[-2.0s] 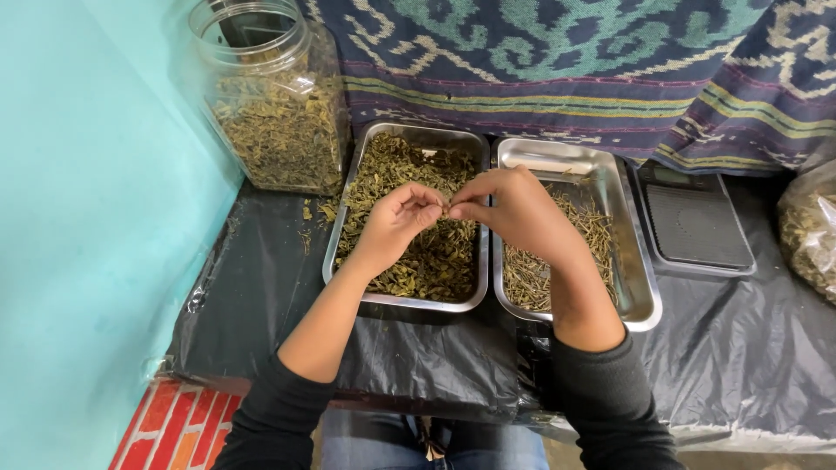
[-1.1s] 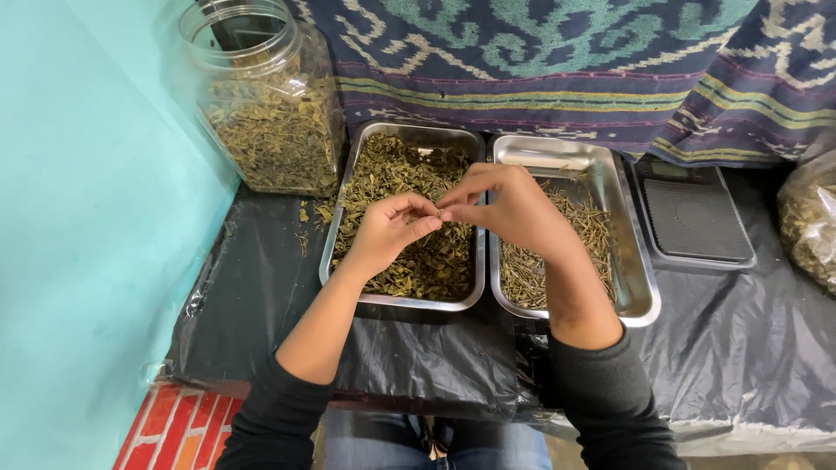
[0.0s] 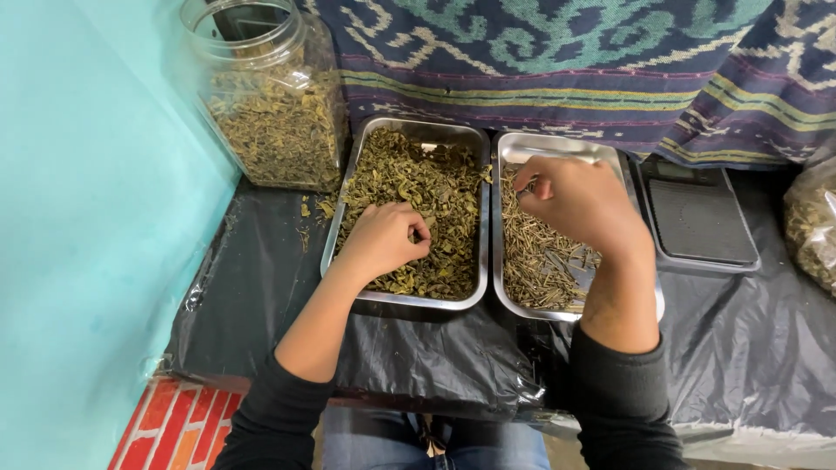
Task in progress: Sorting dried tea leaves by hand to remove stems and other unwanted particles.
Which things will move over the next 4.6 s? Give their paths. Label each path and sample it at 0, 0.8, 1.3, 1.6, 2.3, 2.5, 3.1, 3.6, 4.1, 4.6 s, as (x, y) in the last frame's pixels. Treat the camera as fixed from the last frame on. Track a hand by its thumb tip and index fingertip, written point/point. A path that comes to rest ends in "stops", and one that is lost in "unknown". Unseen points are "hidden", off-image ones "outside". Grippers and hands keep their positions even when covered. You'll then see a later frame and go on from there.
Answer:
left hand: (434, 242)/(422, 246) (450, 215)/(454, 198) (445, 217)/(440, 219) (448, 208)/(447, 208) (437, 220)/(444, 220) (448, 259)/(450, 263) (447, 252)/(446, 254) (463, 189)/(456, 199) (459, 188)/(452, 191) (381, 182)/(384, 165)
right hand: (515, 204)/(520, 190) (476, 207)/(487, 208) (509, 178)/(526, 175) (478, 208)/(482, 199) (524, 203)/(531, 196) (572, 190)/(580, 167) (566, 181)/(568, 163) (532, 183)/(529, 175) (496, 199)/(501, 194) (581, 176)/(581, 150)

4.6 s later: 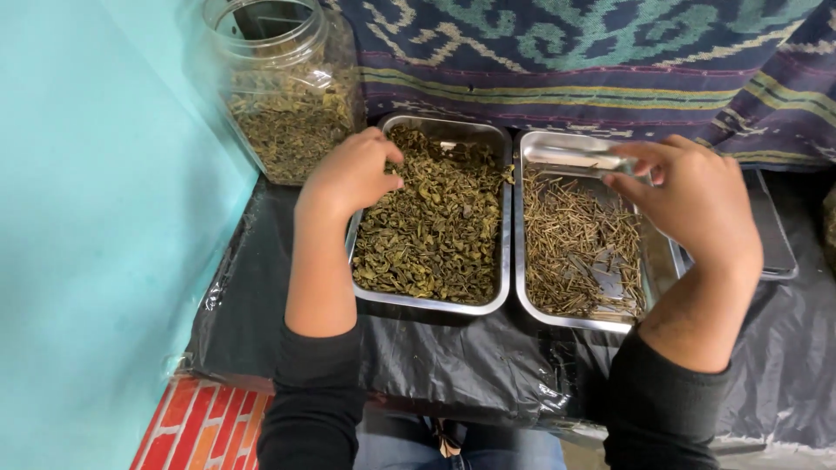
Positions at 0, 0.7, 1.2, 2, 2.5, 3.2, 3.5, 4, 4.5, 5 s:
left hand: (400, 184)/(404, 166) (441, 209)/(445, 216) (425, 203)/(461, 205) (448, 209)/(460, 204) (448, 221)/(441, 217) (428, 233)/(423, 227) (429, 228)/(424, 231) (494, 208)/(492, 214) (514, 197)/(500, 204) (431, 232)/(412, 226)
right hand: (610, 179)/(611, 152) (611, 161)/(611, 149) (603, 160)/(614, 124) (605, 160)/(613, 126) (603, 159)/(612, 126) (602, 158)/(610, 126) (601, 158)/(608, 127) (536, 202)/(529, 178) (512, 198)/(519, 195) (629, 184)/(620, 155)

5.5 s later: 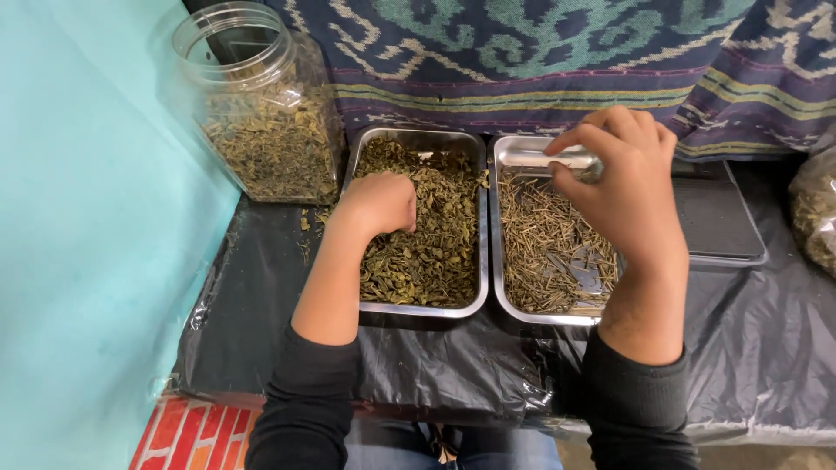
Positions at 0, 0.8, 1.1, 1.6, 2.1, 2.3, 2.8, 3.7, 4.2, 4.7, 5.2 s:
thin pale tea stem: hidden hidden hidden hidden (436, 216) (450, 210) (479, 197) hidden hidden hidden hidden
left hand: (406, 221)/(410, 234) (457, 214)/(453, 219) (413, 202)/(418, 201) (413, 219)/(425, 218) (429, 211)/(423, 212) (456, 204)/(447, 213) (471, 193)/(460, 202) (440, 218)/(438, 224) (475, 204)/(474, 212) (432, 207)/(450, 192) (434, 209)/(437, 211)
right hand: (557, 171)/(552, 152) (502, 204)/(499, 203) (572, 199)/(578, 148) (558, 197)/(569, 141) (546, 201)/(550, 148) (511, 208)/(510, 173) (485, 203)/(481, 196) (589, 166)/(581, 135) (501, 202)/(497, 181) (575, 191)/(573, 138) (569, 183)/(574, 137)

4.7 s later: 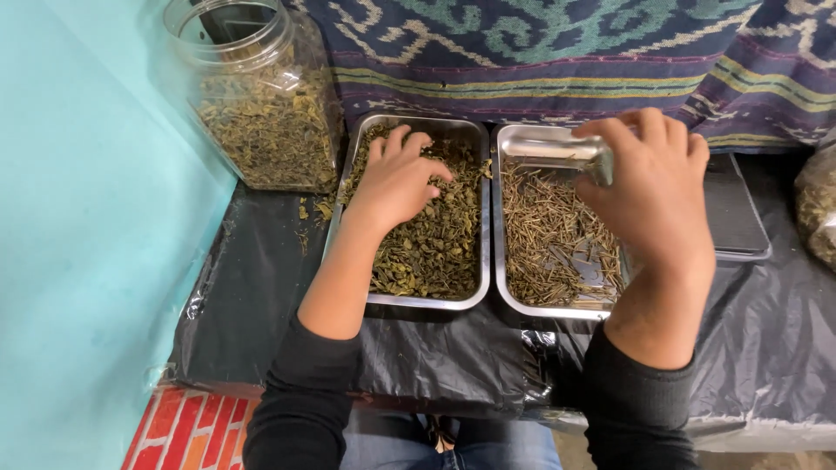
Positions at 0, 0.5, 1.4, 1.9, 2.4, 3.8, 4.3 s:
small dried tea stem: hidden hidden hidden hidden hidden (490, 170) (581, 156)
left hand: (435, 199)/(453, 183) (436, 200)/(439, 203) (430, 182)/(443, 180) (452, 208)/(453, 207) (404, 187)/(425, 196) (490, 153)/(501, 154) (461, 194)/(476, 183)
right hand: (583, 184)/(582, 129) (577, 176)/(584, 128) (558, 179)/(565, 139) (553, 182)/(559, 140) (553, 183)/(558, 142) (497, 189)/(495, 160) (587, 152)/(588, 146)

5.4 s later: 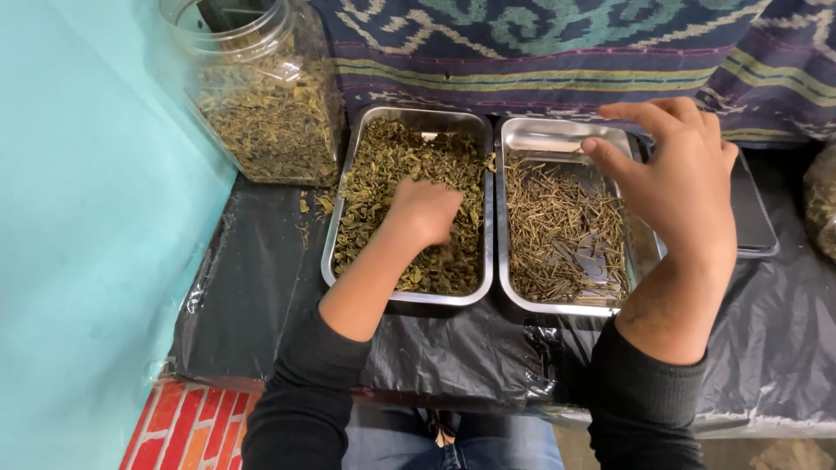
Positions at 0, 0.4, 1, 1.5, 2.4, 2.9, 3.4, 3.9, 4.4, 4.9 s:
left hand: (441, 237)/(446, 219) (408, 178)/(430, 183) (439, 207)/(451, 198) (434, 197)/(450, 204) (469, 188)/(471, 190) (503, 189)/(503, 182) (476, 208)/(475, 210) (448, 209)/(442, 217) (438, 187)/(474, 178) (451, 216)/(445, 214)
right hand: (587, 145)/(604, 113) (587, 146)/(605, 112) (582, 148)/(598, 118) (582, 149)/(598, 117) (560, 167)/(569, 134) (506, 199)/(512, 190) (586, 174)/(598, 134) (577, 174)/(590, 139) (574, 177)/(587, 137) (569, 180)/(583, 137)

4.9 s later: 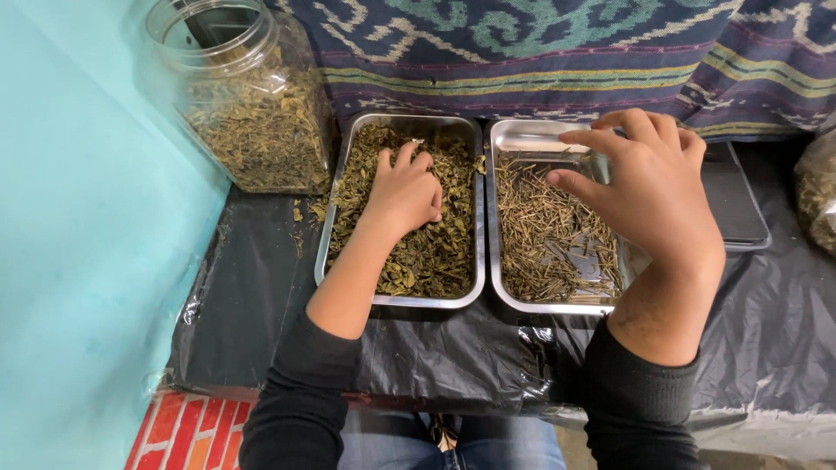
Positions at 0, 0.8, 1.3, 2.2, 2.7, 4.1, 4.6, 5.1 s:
left hand: (441, 220)/(435, 218) (400, 193)/(445, 189) (376, 189)/(388, 174) (422, 194)/(418, 200) (391, 181)/(401, 202) (416, 160)/(415, 156) (346, 190)/(353, 196) (368, 178)/(387, 171)
right hand: (552, 181)/(565, 139) (547, 193)/(552, 145) (547, 193)/(552, 146) (544, 194)/(552, 145) (538, 194)/(545, 147) (599, 155)/(605, 103) (632, 118)/(636, 102) (629, 119)/(635, 101)

